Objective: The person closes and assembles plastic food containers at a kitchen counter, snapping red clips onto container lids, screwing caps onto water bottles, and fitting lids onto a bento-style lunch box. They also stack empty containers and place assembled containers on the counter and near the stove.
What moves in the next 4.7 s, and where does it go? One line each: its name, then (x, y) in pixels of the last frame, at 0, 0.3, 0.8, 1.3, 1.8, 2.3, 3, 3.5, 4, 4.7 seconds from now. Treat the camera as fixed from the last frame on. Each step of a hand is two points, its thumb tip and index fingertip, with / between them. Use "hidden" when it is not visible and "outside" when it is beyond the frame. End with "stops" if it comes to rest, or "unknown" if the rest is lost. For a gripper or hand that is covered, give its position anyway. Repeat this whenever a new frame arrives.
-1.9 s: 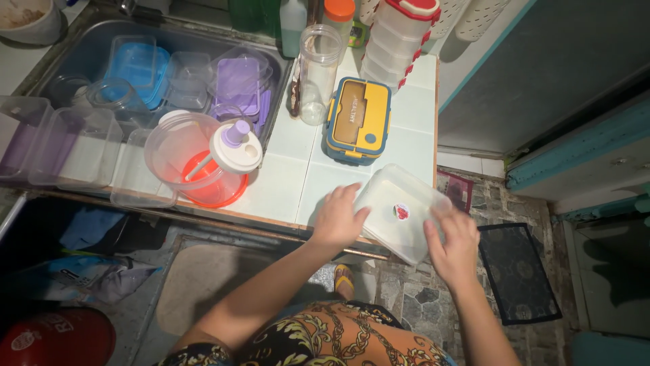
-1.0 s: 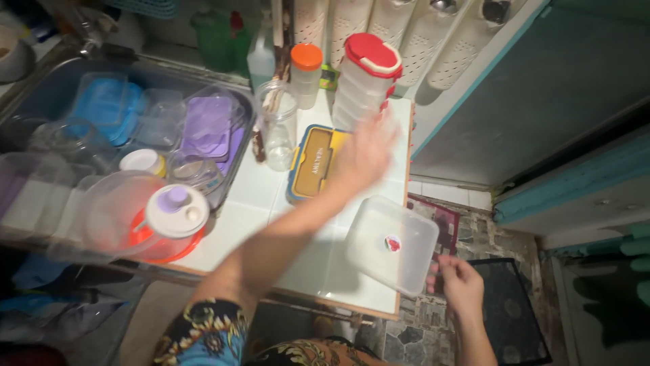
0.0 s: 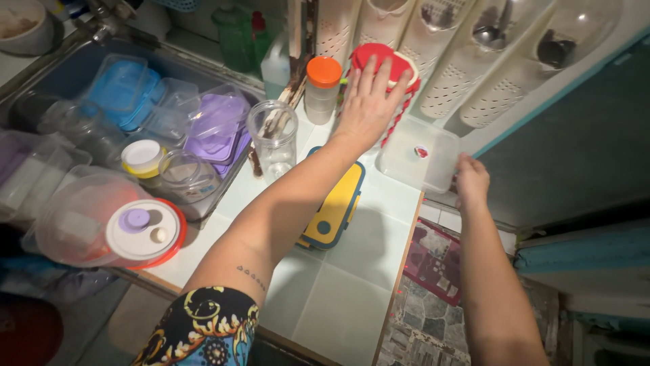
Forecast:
clear rectangular lidded container with red sticker: (419, 154) (394, 169) stops
yellow and blue lunch box: (333, 203) (333, 203) (333, 210) (444, 159) (434, 143) (384, 154) stops
tall clear water bottle: (274, 140) (274, 140) (274, 140) (274, 140) (274, 140) (286, 177) (165, 282) (224, 280) (233, 340) (236, 337)
white bottle lid with purple spout and straw: (142, 229) (142, 229) (142, 229) (142, 229) (142, 229) (142, 229) (122, 212) (247, 313) (193, 339) (204, 306)
left hand: (389, 97)/(409, 69) (361, 128)/(363, 91) (322, 258)/(302, 222) (409, 171)/(414, 148) (373, 169)/(362, 150) (278, 203)/(233, 164) (94, 358)/(53, 302) (147, 365)/(164, 286) outside (127, 345)/(218, 356)
right hand: (462, 155)/(465, 157) (373, 202)/(375, 209) (348, 237)/(361, 227) (445, 190)/(449, 194) (426, 174)/(431, 185) (331, 184)/(332, 188) (90, 244)/(114, 193) outside/(178, 284) outside/(117, 300) outside/(134, 267)

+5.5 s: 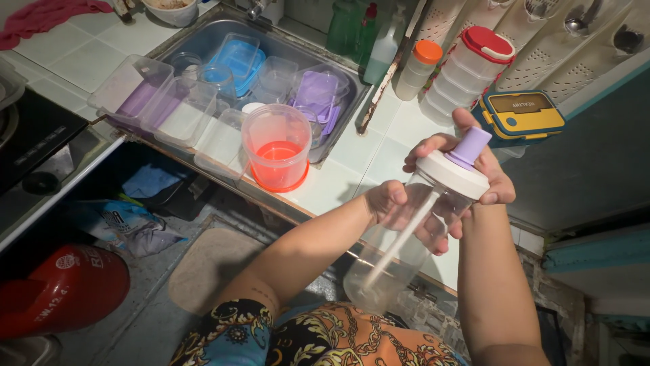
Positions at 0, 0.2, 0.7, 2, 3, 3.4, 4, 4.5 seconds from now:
tall clear water bottle: (400, 247) (402, 234) (374, 180) (417, 188) (421, 183) (420, 233) (503, 163) (494, 156)
white bottle lid with purple spout and straw: (454, 173) (448, 167) (449, 143) (421, 122) (423, 145) (461, 196) (548, 136) (538, 127)
left hand: (399, 197)/(463, 213) (410, 203)/(449, 199) (423, 184)/(411, 131) (410, 121)/(390, 91) (436, 164)/(407, 102) (458, 226)/(501, 141) (475, 188)/(476, 128) (375, 167)/(368, 123)
right hand: (484, 199)/(457, 109) (473, 194)/(439, 117) (444, 149)/(455, 125) (394, 204)/(436, 143) (401, 209)/(458, 167) (421, 255)/(426, 212) (493, 161)/(529, 144) (485, 169)/(549, 160)

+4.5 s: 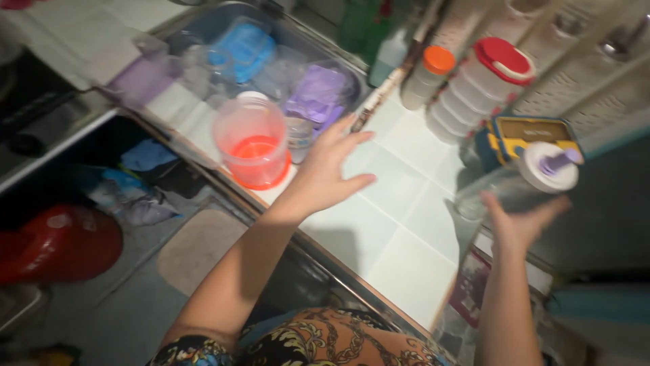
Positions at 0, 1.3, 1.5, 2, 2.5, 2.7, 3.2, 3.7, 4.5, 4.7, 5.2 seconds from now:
round translucent plastic tub: (251, 139) (359, 175) (362, 179) (356, 183) (355, 188) (358, 187) (368, 192) (430, 175) (450, 161) (453, 156) (424, 139)
round orange lid: (259, 163) (279, 164) (335, 138) (372, 174) (372, 176) (375, 176) (397, 162) (447, 160) (469, 147) (472, 146) (472, 140)
left hand: (369, 177)/(368, 131) (282, 182)/(292, 172) (306, 120)/(312, 107) (359, 145)/(358, 134) (372, 216)/(403, 159) (376, 215)/(402, 158) (381, 197)/(435, 151) (429, 196)/(433, 126) (466, 189)/(445, 122) (452, 186)/(439, 115) (267, 85)/(254, 39)
right hand: (491, 197)/(560, 199) (349, 210)/(416, 195) (345, 210)/(407, 192) (338, 208)/(391, 188) (337, 210)/(394, 190) (332, 209)/(391, 188) (378, 221)/(419, 166) (405, 191)/(465, 183) (449, 220)/(500, 222) (446, 223)/(499, 226) (300, 150)/(319, 103)

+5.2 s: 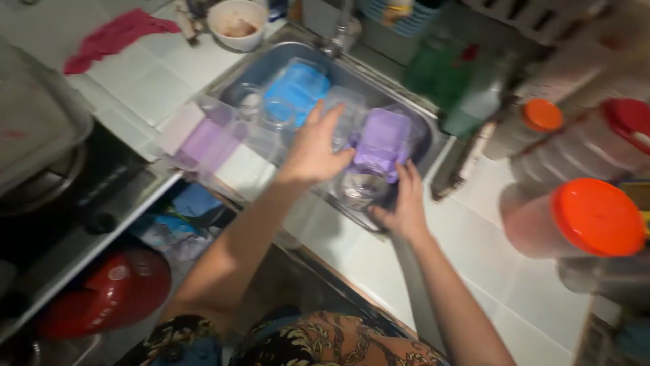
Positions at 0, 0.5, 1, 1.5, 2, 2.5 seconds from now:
clear jar with label: (363, 186) (348, 118) (257, 123) (321, 182) (361, 225) (383, 235)
white screw-on jar lid: hidden hidden hidden (360, 152) (388, 173) (404, 188)
left hand: (353, 154)/(340, 104) (311, 156)/(296, 86) (255, 148)/(217, 92) (312, 197)/(307, 142) (354, 209)/(370, 185) (376, 215)/(394, 198)
right hand: (372, 211)/(399, 165) (346, 147)/(374, 77) (325, 168)/(323, 163) (360, 120)/(352, 130) (397, 193)/(375, 152) (411, 197)/(387, 162)

